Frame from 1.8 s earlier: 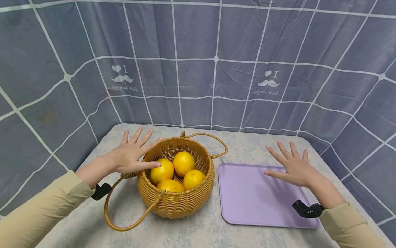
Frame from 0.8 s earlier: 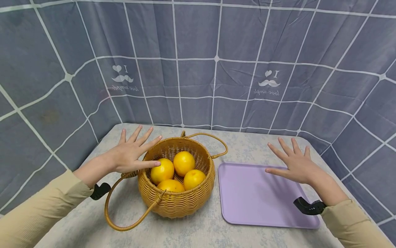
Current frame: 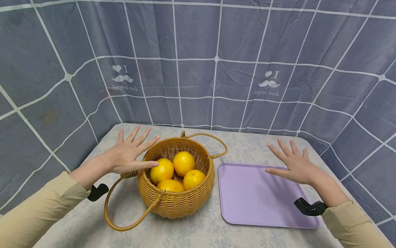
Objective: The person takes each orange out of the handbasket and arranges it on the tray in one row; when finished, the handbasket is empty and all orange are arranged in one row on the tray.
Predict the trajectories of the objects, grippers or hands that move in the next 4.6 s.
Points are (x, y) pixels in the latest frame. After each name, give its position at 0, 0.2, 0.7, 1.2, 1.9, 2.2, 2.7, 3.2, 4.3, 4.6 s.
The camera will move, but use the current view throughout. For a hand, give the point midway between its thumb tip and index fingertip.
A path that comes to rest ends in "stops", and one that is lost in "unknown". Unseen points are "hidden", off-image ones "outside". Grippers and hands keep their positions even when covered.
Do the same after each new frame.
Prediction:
left hand: (156, 150) (154, 149) (147, 148) (137, 145) (142, 147) (145, 151) (147, 154) (146, 155) unknown

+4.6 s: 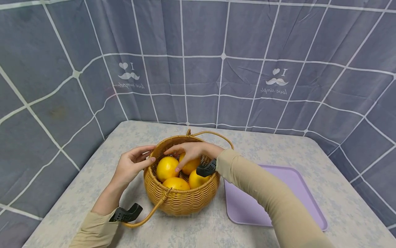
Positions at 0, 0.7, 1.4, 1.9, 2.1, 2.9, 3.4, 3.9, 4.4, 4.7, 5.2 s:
yellow-orange citrus fruit: (168, 169) (169, 172) (170, 173) (171, 173) (171, 173) (171, 173) (170, 172) (170, 170) (172, 162) (181, 151) (204, 139)
right hand: (168, 162) (170, 165) (170, 168) (170, 168) (171, 169) (170, 170) (169, 170) (169, 167) (173, 157) (183, 147) (208, 136)

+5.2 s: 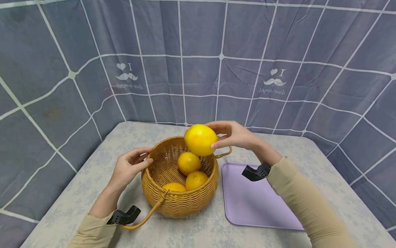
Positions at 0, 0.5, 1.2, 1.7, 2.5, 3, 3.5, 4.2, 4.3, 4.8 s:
yellow-orange citrus fruit: (201, 140) (229, 143) (243, 170) (241, 179) (237, 184) stops
right hand: (205, 137) (233, 143) (248, 170) (245, 179) (241, 181) (237, 180) (234, 183) stops

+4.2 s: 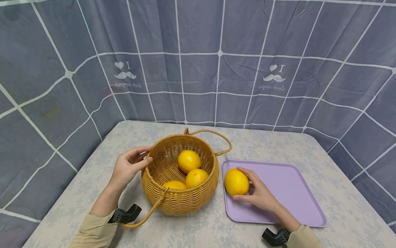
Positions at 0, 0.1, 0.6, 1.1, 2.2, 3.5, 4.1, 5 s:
right hand: (233, 183) (233, 183) (232, 182) (232, 182) (224, 144) (169, 139) (168, 157) (171, 161)

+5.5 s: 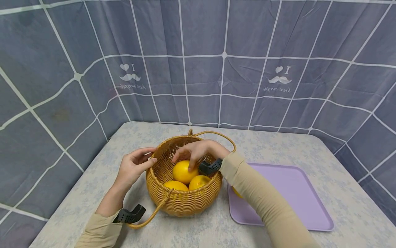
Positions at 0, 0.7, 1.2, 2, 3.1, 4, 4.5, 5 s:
yellow-orange citrus fruit: (185, 172) (184, 171) (183, 171) (196, 154) (263, 167) (272, 182) (269, 187) (269, 187)
right hand: (179, 167) (179, 170) (179, 170) (196, 150) (265, 164) (273, 178) (270, 183) (269, 183)

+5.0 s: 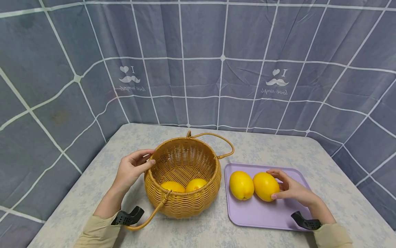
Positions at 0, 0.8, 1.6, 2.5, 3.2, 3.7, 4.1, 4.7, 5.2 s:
right hand: (267, 184) (266, 185) (268, 167) (231, 138) (197, 132) (177, 134) (169, 139) (168, 150) (169, 164)

